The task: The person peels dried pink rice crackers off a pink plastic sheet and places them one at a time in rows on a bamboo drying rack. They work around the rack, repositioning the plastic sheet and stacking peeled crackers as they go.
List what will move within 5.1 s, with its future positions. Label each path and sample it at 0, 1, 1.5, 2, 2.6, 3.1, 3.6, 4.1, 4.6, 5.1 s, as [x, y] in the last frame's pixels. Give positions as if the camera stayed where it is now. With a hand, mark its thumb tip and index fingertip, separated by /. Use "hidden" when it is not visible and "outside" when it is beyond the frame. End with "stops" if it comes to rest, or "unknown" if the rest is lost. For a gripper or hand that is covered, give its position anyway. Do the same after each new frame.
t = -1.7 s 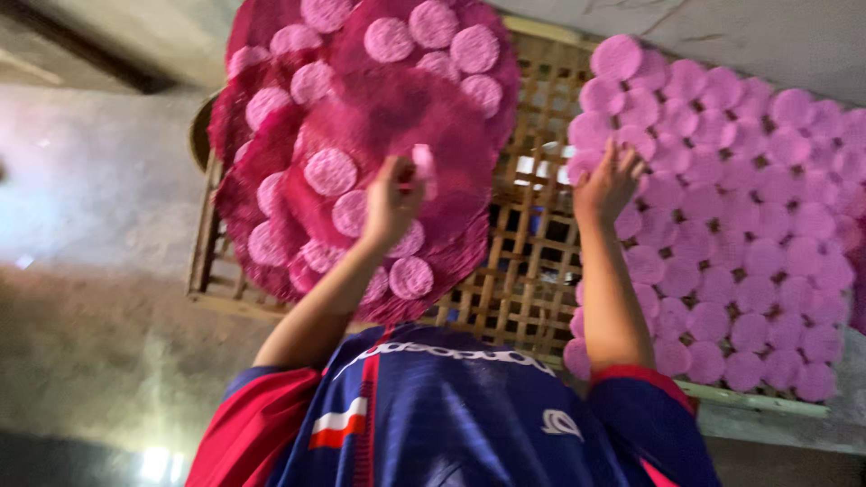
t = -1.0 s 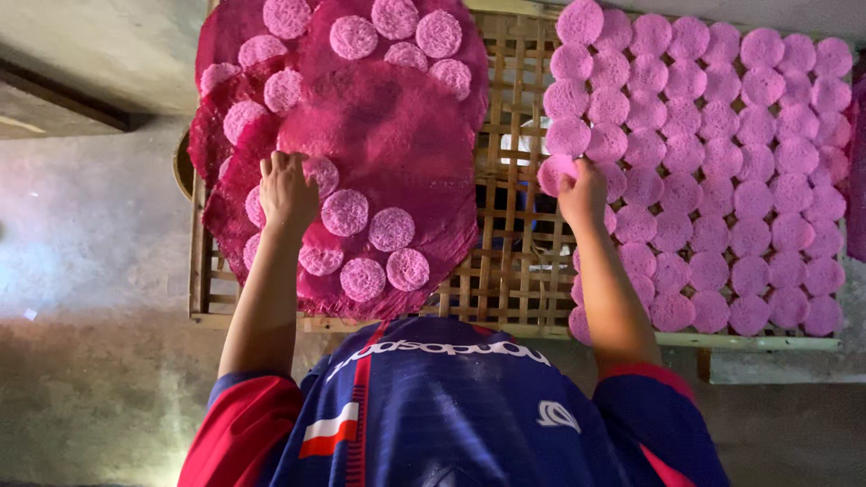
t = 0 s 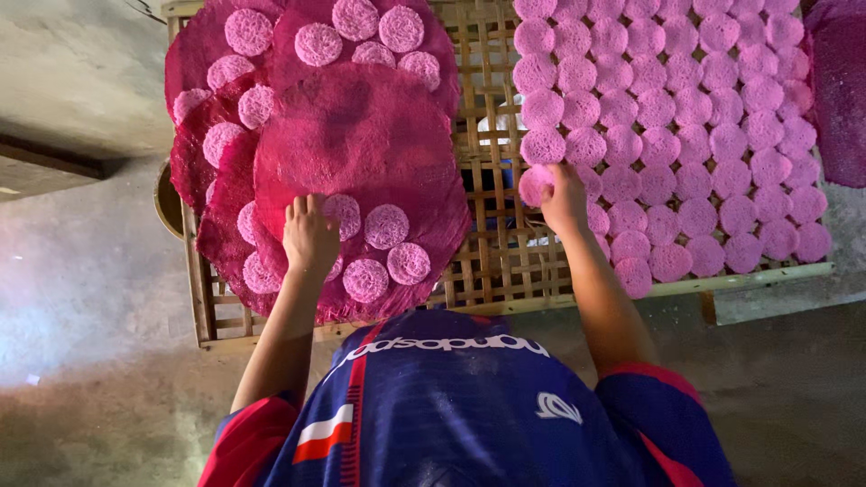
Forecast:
pink plastic sheet: [355, 176] [355, 176] [355, 176] [355, 176] [353, 168] [340, 164] [362, 173] [660, 139] hidden hidden
round pink rice cracker: [338, 216] [540, 220] stops
round pink rice cracker: [386, 226] [389, 229] [474, 273] [545, 255] stops
round pink rice cracker: [407, 262] [407, 262] [407, 262] [407, 262] [402, 265] [478, 259] [545, 293] [559, 272] stops
round pink rice cracker: hidden hidden hidden hidden hidden hidden hidden [529, 165] [529, 165] [436, 153]
left hand: [336, 216]/[319, 198] [384, 228]/[371, 216] [460, 295]/[458, 269] [402, 261]/[398, 244] [383, 249]/[382, 242] [358, 239]/[358, 235] [415, 238]/[417, 231] [581, 248]/[586, 221] [457, 210]/[448, 196] [384, 209]/[376, 192]
right hand: [545, 187]/[547, 163] [541, 223]/[552, 199] [490, 272]/[481, 255] [550, 256]/[567, 231] [410, 295]/[418, 276] [498, 262]/[495, 255] [548, 287]/[571, 271] [757, 116]/[759, 108] unknown

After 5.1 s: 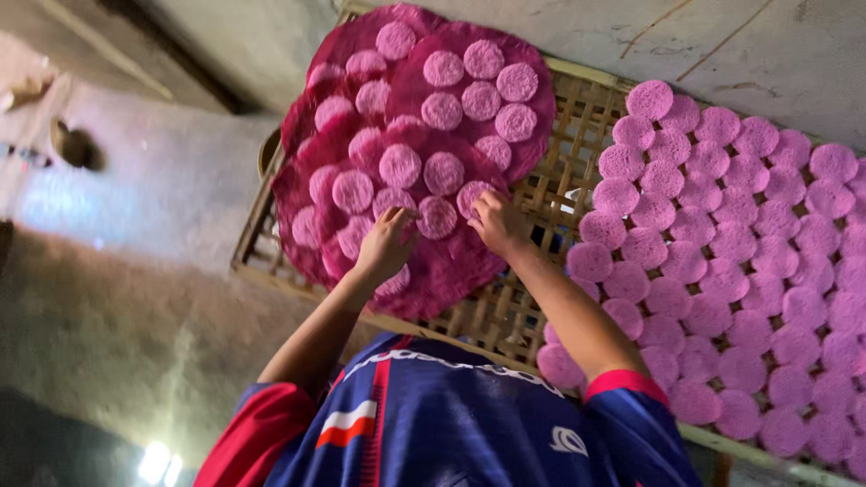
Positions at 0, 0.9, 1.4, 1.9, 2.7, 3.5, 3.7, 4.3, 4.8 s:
round pink rice cracker: [475, 200] [595, 101] [600, 112] stops
round pink rice cracker: [483, 60] [483, 60] [492, 64] [580, 145] [597, 145] stops
round pink rice cracker: [517, 82] [517, 82] [517, 82] [517, 82] [513, 101] [574, 181] [577, 174] stops
round pink rice cracker: [516, 122] [516, 122] [516, 122] [516, 122] [516, 122] [514, 142] [523, 140] [564, 208] [570, 210]
round pink rice cracker: [480, 100] [480, 100] [480, 100] [480, 100] [480, 100] [480, 100] [480, 100] [478, 123] [528, 231]
round pink rice cracker: [492, 153] [492, 153] [492, 153] [492, 153] [492, 153] [492, 153] [492, 153] [492, 153] [499, 179]
left hand: [416, 234]/[416, 216] [469, 94]/[466, 71] [493, 91]/[492, 81] [503, 145]/[508, 121] [500, 114]/[494, 87] [503, 140]/[501, 130] [522, 153]/[517, 148] [468, 119]/[473, 102] [502, 194]/[521, 178]
right hand: [469, 222]/[474, 209] [601, 103]/[613, 92] [548, 113]/[546, 113] [587, 152]/[597, 137] [610, 110]/[628, 93] [582, 188]/[593, 166] [575, 179]/[593, 158] [567, 210]/[576, 183] [538, 233]/[542, 221]

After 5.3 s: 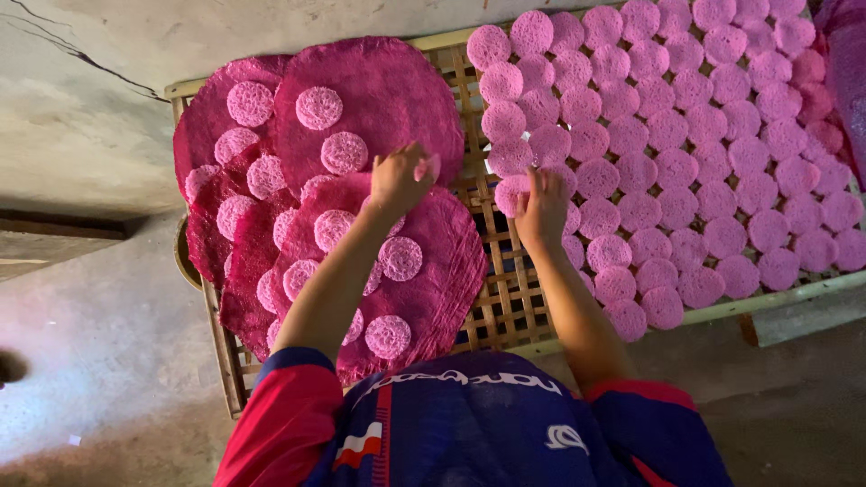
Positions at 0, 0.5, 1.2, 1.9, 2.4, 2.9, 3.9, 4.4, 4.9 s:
round pink rice cracker: [428, 168] [508, 244] [521, 235] [521, 235] [521, 235] [521, 235] hidden hidden hidden
round pink rice cracker: [399, 258] [409, 258] [475, 295] [526, 273] [526, 273] [526, 273] hidden hidden hidden
round pink rice cracker: [385, 213] [385, 213] [385, 213] [449, 287] [524, 307] [529, 309] hidden hidden hidden
round pink rice cracker: [334, 230] [334, 230] [334, 230] [334, 230] [332, 229] [412, 255] [542, 329] [542, 329] hidden
round pink rice cracker: hidden [353, 277] [353, 277] [353, 277] [353, 277] [353, 277] [409, 287] [473, 80] [447, 42]
round pink rice cracker: hidden [304, 283] [304, 283] [304, 283] [304, 283] [304, 283] [304, 283] [312, 271] [313, 263]
left hand: [433, 163]/[424, 162] [410, 250]/[415, 221] [441, 270]/[437, 248] [445, 297]/[441, 278] [341, 251]/[316, 233] [415, 273]/[408, 258] [413, 284]/[407, 270] [319, 262]/[293, 238] [316, 260]/[311, 267]
right hand: [520, 196]/[527, 170] [510, 243]/[512, 228] [491, 285]/[489, 271] [495, 291]/[491, 274] [531, 309]/[539, 290] [469, 312]/[473, 294] [479, 298]/[472, 288] [469, 74]/[472, 53] [449, 36]/[446, 14]

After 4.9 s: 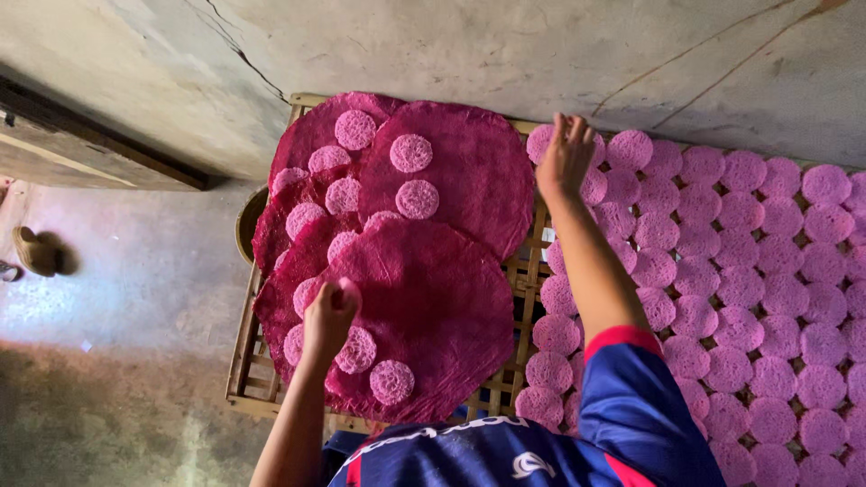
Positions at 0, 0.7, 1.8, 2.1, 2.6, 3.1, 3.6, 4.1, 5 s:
pink plastic sheet: [413, 318] [413, 318] [413, 318] [413, 318] [388, 307] [407, 284] [405, 293] [383, 300] [384, 299]
pink plastic sheet: [447, 169] [447, 169] [447, 169] [447, 169] [368, 164] [354, 184] stops
round pink rice cracker: [346, 296] [540, 177] [540, 186] stops
round pink rice cracker: [355, 349] [356, 345] [528, 217] [532, 213] [532, 213] [532, 213] [532, 213] [532, 213] [522, 228]
round pink rice cracker: [391, 381] [391, 381] [391, 381] [391, 381] [391, 381] [403, 354] [403, 354] [501, 279] [500, 268]
left hand: [351, 293]/[344, 297] [351, 318]/[330, 288] [364, 290]/[350, 270] [366, 201]/[353, 189] [297, 192]/[292, 189] [326, 303]/[302, 274] [315, 314]/[299, 282] [294, 315]/[278, 285] [298, 316]/[283, 288]
right hand: [547, 137]/[550, 119] [546, 174]/[550, 154] [541, 210]/[542, 203] [499, 225]/[507, 200] [453, 235]/[456, 233] [389, 352]/[402, 341] [397, 373]/[401, 359] [512, 262]/[520, 258] [538, 214]/[545, 207]

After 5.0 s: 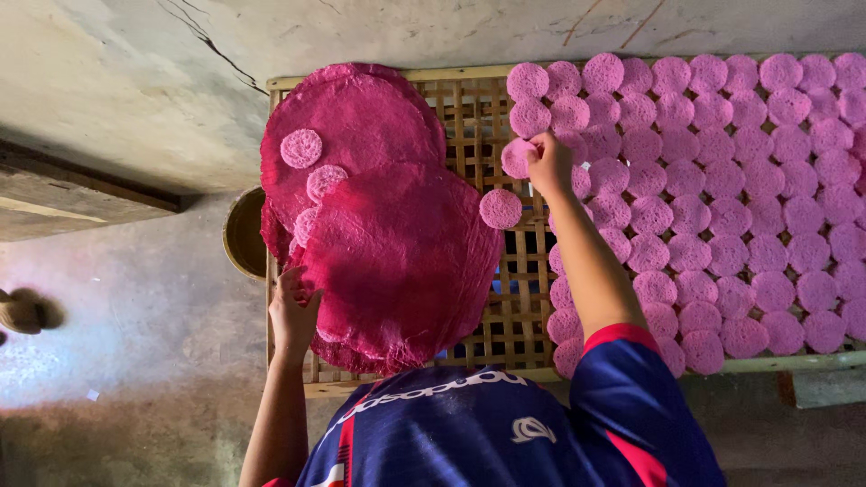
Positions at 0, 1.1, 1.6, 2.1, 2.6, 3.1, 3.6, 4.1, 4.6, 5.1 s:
pink plastic sheet: [399, 260] [400, 262] [536, 226] [667, 257] stops
pink plastic sheet: [355, 129] [355, 129] [355, 129] [355, 129] [355, 129] [355, 129] [355, 129] [355, 129] [355, 129] [370, 176]
round pink rice cracker: [501, 208] [529, 187] [531, 185] [533, 183] [533, 183] [533, 183] hidden hidden hidden hidden
round pink rice cracker: hidden hidden [363, 208] [368, 203] [483, 241] [536, 218] [550, 231] stops
round pink rice cracker: [307, 226] [307, 226] [307, 226] [307, 226] [307, 226] [326, 227] [505, 267] [547, 258] [554, 267] [554, 267]
round pink rice cracker: [326, 184] [326, 184] [326, 184] [326, 184] [326, 184] [326, 184] [338, 185] [350, 188] [504, 303] [549, 302]
round pink rice cracker: [300, 147] [300, 147] [300, 147] [300, 147] [300, 147] [300, 147] [300, 147] [300, 147] [327, 159] [323, 161]
left hand: [321, 292]/[300, 268] [322, 291]/[302, 266] [428, 250]/[446, 223] [364, 195]/[359, 175] [361, 243]/[376, 204] [329, 217]/[323, 211] [358, 196]/[326, 174] [354, 185]/[345, 174] [359, 161]/[344, 141] [315, 159]/[306, 150]
right hand: [526, 148]/[532, 140] [535, 181]/[544, 162] [630, 199]/[622, 194] [767, 204]/[797, 202] [490, 236]/[492, 225] [541, 212]/[550, 192] [509, 269]/[514, 267] [556, 256]/[566, 236] [514, 304]/[515, 289] [551, 305]/[571, 287]

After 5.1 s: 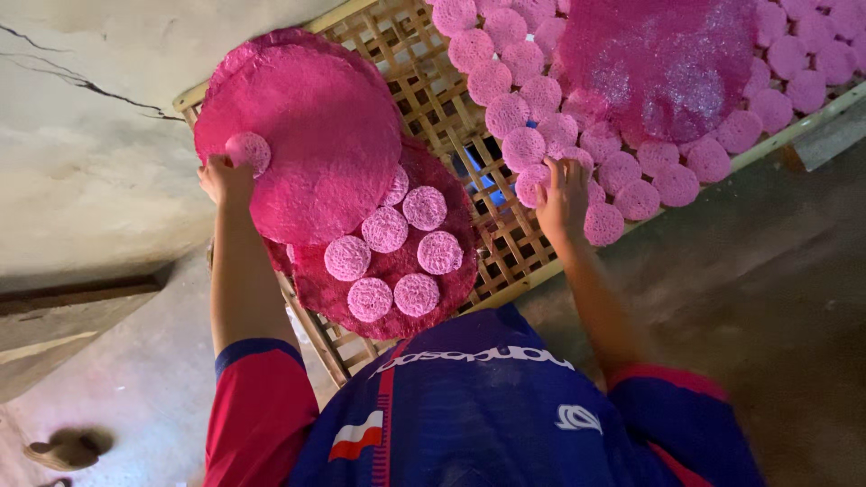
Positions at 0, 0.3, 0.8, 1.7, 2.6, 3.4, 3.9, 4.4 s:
pink plastic sheet: [300, 142] [346, 136] [425, 146] [559, 68] [650, 16] stops
round pink rice cracker: [248, 153] [386, 162] [534, 224] [510, 211] hidden hidden hidden hidden
round pink rice cracker: [425, 207] [425, 207] [425, 207] [425, 207] [416, 167] [544, 209] [552, 222] hidden
round pink rice cracker: [438, 252] [438, 252] [438, 252] [438, 252] [438, 252] [438, 223] [467, 112] outside
round pink rice cracker: hidden hidden hidden [362, 180] [362, 180] [362, 180] [348, 166] [344, 168]
left hand: [240, 158]/[226, 153] [393, 174]/[385, 176] [409, 202]/[404, 172] [455, 206]/[453, 173] [412, 161]/[404, 162] [426, 216]/[414, 205] [379, 182]/[352, 167] [341, 201]/[329, 201]
right hand: [538, 188]/[548, 159] [472, 198]/[454, 195] [541, 225]/[546, 217] [633, 47]/[643, 31] [476, 176]/[464, 174] [550, 208]/[551, 183] [468, 110]/[458, 95] outside

